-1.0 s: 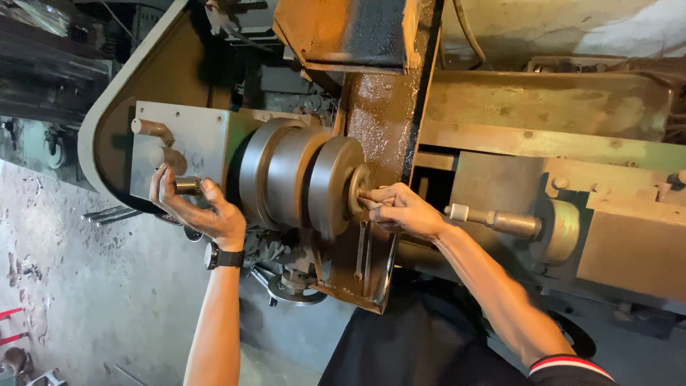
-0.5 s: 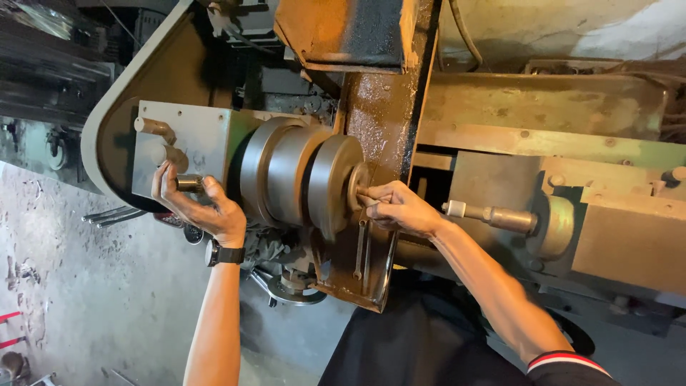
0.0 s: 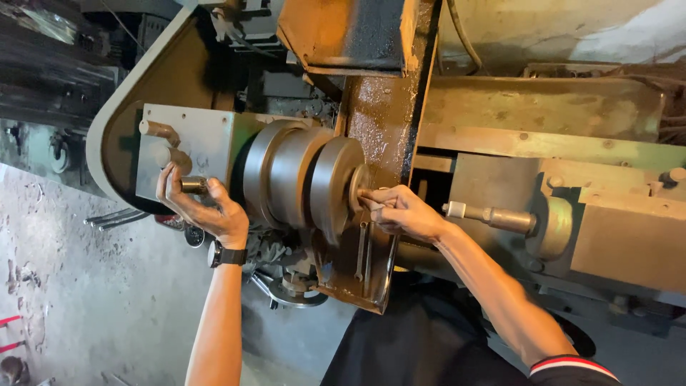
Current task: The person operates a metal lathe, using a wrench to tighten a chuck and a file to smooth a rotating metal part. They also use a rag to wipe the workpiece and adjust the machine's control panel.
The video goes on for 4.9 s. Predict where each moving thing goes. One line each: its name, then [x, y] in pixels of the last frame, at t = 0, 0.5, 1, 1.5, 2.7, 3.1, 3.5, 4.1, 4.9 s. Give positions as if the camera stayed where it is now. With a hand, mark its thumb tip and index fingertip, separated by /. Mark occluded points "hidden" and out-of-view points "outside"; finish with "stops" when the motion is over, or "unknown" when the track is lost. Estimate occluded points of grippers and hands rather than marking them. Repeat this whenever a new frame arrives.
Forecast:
steel combination wrench: [361, 251] [361, 251] [361, 251] [361, 251] [361, 251] [361, 251] [361, 251] [363, 237] [379, 260]
thin metal file: [367, 199] [367, 200] [367, 200] [447, 238] outside outside hidden hidden hidden
left hand: [211, 176]/[178, 167] [211, 178]/[178, 168] [208, 179]/[176, 170] [298, 270]/[274, 252] [445, 312]/[452, 284] [387, 309]/[385, 279] [312, 291]/[307, 271] [283, 298]/[282, 280] [269, 127]/[272, 121]
right hand: [371, 215]/[372, 215] [370, 214]/[372, 214] [373, 212]/[365, 210] [464, 258]/[452, 247] outside outside [402, 295]/[401, 285] [359, 250]/[365, 246] [368, 263]/[368, 258]

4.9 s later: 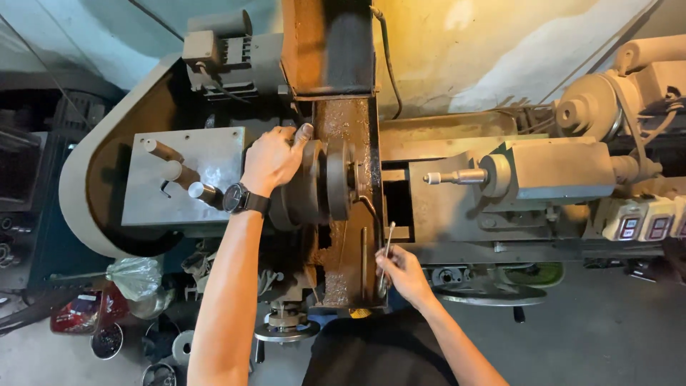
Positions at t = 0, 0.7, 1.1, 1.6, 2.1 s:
steel combination wrench: [386, 257] [379, 230] [367, 208] [366, 198] [385, 216]
left hand: [308, 129]/[296, 135] [315, 130]/[294, 136] [297, 130]/[273, 133] [291, 136]/[274, 140] [296, 205]/[270, 195]
right hand: [378, 261]/[376, 259] [372, 238]/[376, 211] [362, 220]/[365, 192] [370, 219]/[372, 180] [380, 224]/[383, 195]

